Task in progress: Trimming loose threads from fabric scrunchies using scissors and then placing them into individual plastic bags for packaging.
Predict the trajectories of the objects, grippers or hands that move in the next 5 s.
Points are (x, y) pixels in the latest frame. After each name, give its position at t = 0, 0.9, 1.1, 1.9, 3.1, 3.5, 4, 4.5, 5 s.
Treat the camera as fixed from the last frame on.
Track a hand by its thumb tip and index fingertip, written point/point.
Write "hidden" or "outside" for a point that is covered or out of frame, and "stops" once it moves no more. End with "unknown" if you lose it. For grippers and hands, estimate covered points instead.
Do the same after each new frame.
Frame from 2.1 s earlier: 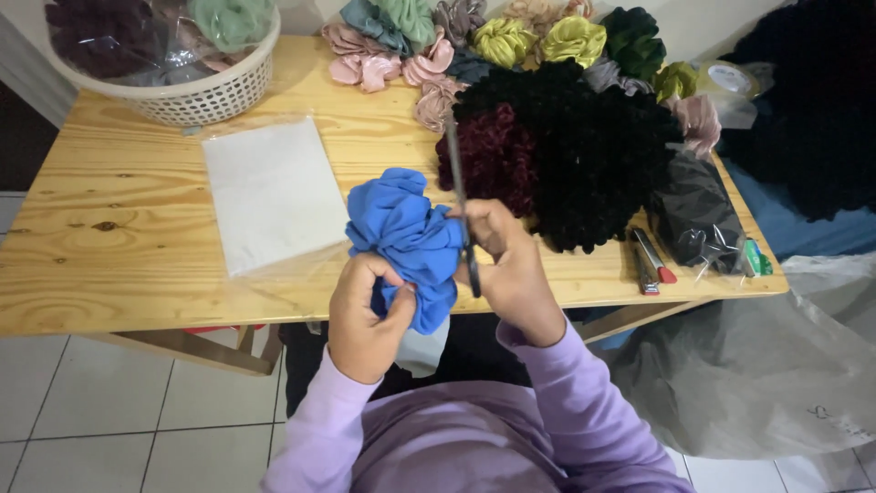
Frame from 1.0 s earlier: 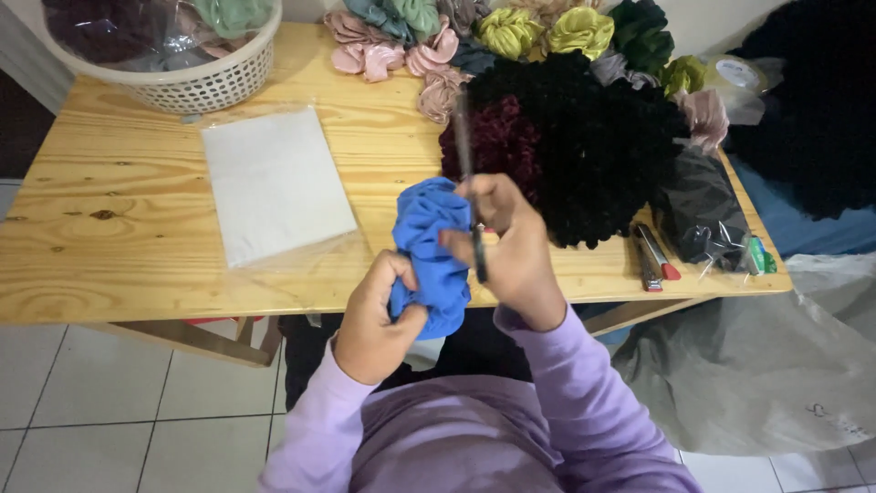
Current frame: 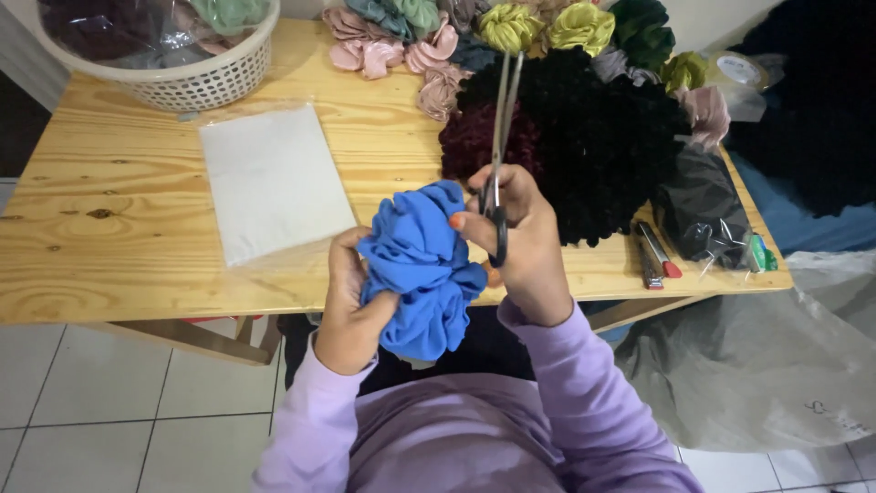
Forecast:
blue fabric scrunchie: (419, 268) (405, 264) (413, 267) (412, 277) (403, 272) (411, 276) (416, 281) (415, 296) (425, 285)
black-handled scissors: (497, 164) (434, 182) (458, 159) (471, 151) (429, 189) (456, 177) (463, 162) (418, 256) (512, 167)
left hand: (391, 286)/(368, 240) (403, 274)/(381, 298) (396, 289)/(371, 307) (379, 297)/(377, 291) (392, 281)/(373, 254) (386, 279)/(368, 277) (378, 279)/(369, 272) (395, 285)/(389, 267) (388, 281)/(384, 277)
right hand: (447, 216)/(476, 181) (408, 233)/(422, 177) (418, 215)/(438, 170) (421, 214)/(446, 171) (419, 239)/(427, 189) (435, 234)/(440, 185) (431, 226)/(446, 181) (407, 274)/(420, 226) (462, 225)/(486, 179)

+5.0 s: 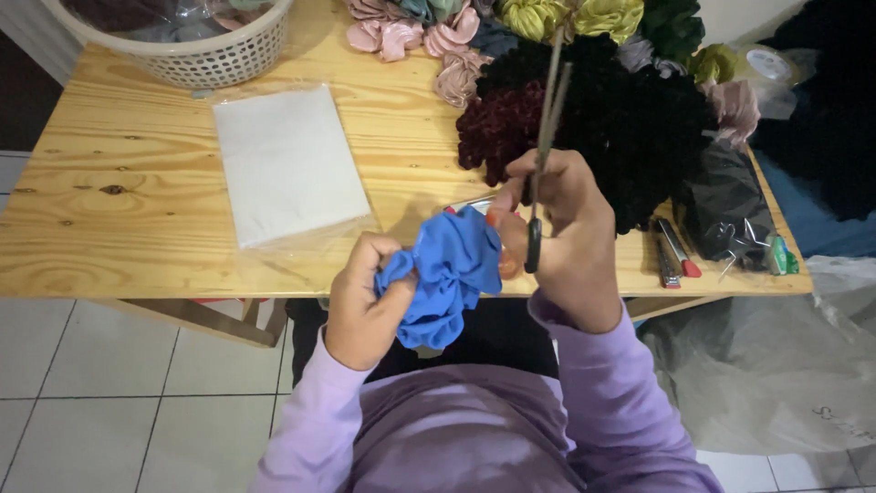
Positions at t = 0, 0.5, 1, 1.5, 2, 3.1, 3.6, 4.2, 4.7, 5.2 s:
blue fabric scrunchie: (442, 277) (432, 277) (429, 274) (441, 275) (431, 272) (452, 274) (423, 263) (434, 274) (432, 272) (439, 268)
black-handled scissors: (542, 157) (451, 205) (498, 178) (487, 196) (488, 198) (508, 179) (497, 186) (465, 197) (498, 167) (479, 187)
left hand: (405, 271)/(401, 266) (391, 281)/(397, 220) (384, 244)/(379, 239) (401, 254)/(388, 245) (390, 248)/(378, 256) (439, 299)/(430, 264) (380, 245)/(388, 250) (417, 269)/(404, 262) (385, 242)/(405, 252) (427, 267)/(404, 255)
right hand: (486, 216)/(514, 169) (449, 259)/(458, 203) (464, 238)/(483, 186) (455, 249)/(475, 195) (458, 244)/(473, 194) (464, 234)/(487, 188) (452, 257)/(490, 177) (449, 249)/(454, 190) (459, 230)/(480, 185) (448, 242)/(463, 195)

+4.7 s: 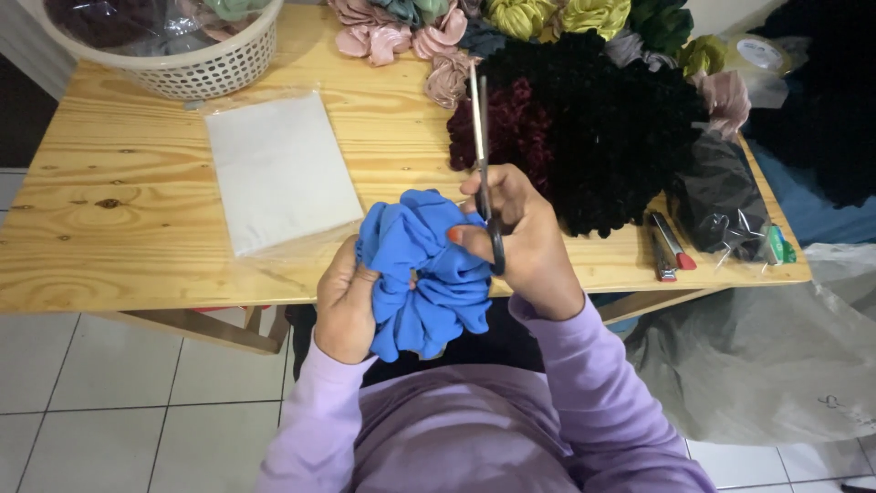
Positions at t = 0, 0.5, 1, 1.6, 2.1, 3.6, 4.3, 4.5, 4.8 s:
blue fabric scrunchie: (422, 274) (428, 270) (419, 261) (430, 275) (411, 280) (402, 268) (402, 225) (424, 232) (428, 293)
black-handled scissors: (483, 167) (464, 188) (483, 176) (456, 194) (445, 204) (467, 202) (453, 262) (477, 200) (473, 212)
left hand: (374, 246)/(395, 255) (417, 269)/(394, 258) (388, 256)/(387, 260) (402, 291)/(387, 221) (392, 251)/(375, 251) (364, 232)/(356, 250) (389, 264)/(369, 251) (457, 310)/(436, 292) (429, 293)/(383, 204)
right hand: (447, 231)/(466, 185) (436, 244)/(449, 196) (446, 227)/(468, 171) (437, 241)/(444, 190) (426, 259)/(437, 197) (438, 256)/(452, 193) (420, 303)/(427, 227) (433, 258)/(455, 212) (450, 288)/(444, 239)

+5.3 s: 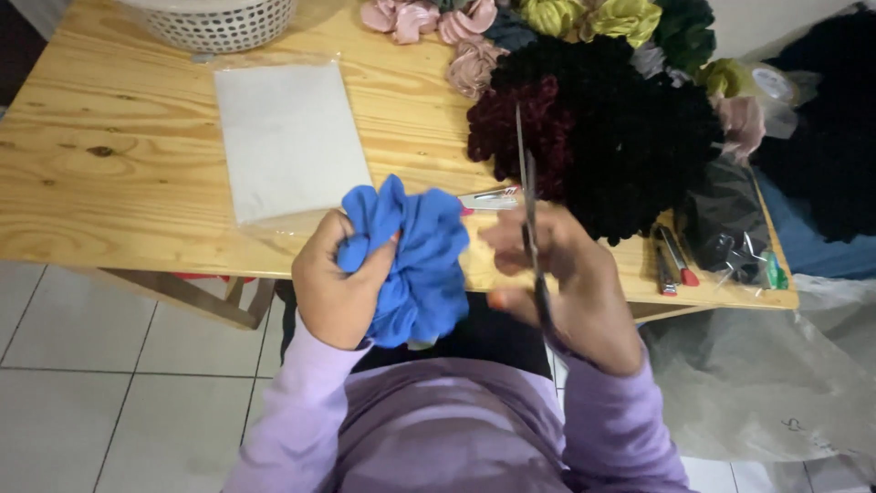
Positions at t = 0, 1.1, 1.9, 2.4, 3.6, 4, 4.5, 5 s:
blue fabric scrunchie: (408, 263) (425, 281) (432, 298) (432, 278) (467, 277) (454, 252) (462, 254) (458, 263)
black-handled scissors: (531, 226) (471, 259) (528, 207) (534, 216) (555, 196) (577, 198) (524, 210) (570, 192)
left hand: (397, 232)/(365, 251) (394, 229)/(392, 254) (382, 227)/(407, 214) (391, 237)/(394, 245) (459, 304)/(457, 249) (447, 277)/(418, 239) (443, 277)/(430, 213) (442, 275)/(417, 209)
right hand: (479, 300)/(500, 219) (451, 279)/(470, 233) (473, 267)/(485, 221) (482, 258)/(510, 209) (493, 243)/(515, 208) (503, 240)/(543, 198) (469, 261)/(499, 220) (505, 238)/(533, 203)

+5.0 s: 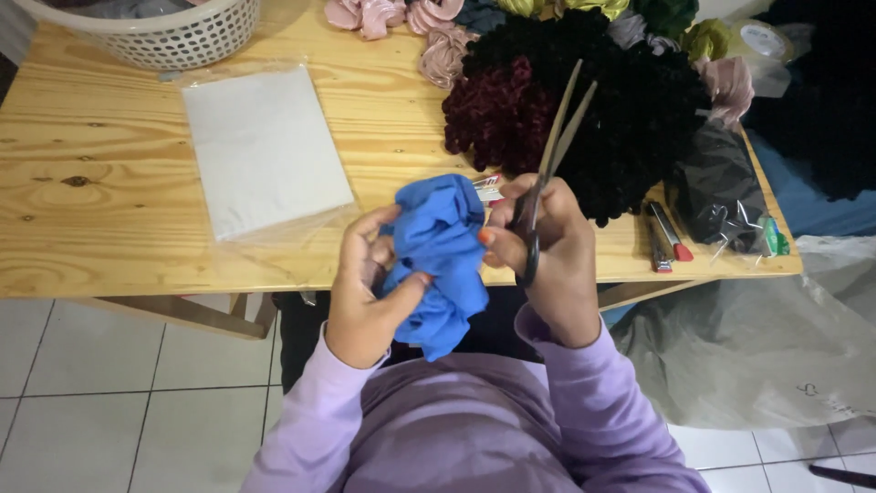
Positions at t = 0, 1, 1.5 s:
blue fabric scrunchie: (438, 260) (425, 267) (411, 254)
black-handled scissors: (542, 178) (490, 209) (494, 280)
left hand: (423, 274)/(392, 209) (390, 275)/(422, 251) (390, 290)/(404, 237)
right hand: (480, 231)/(507, 192) (459, 288)/(475, 209) (487, 346)/(472, 295)

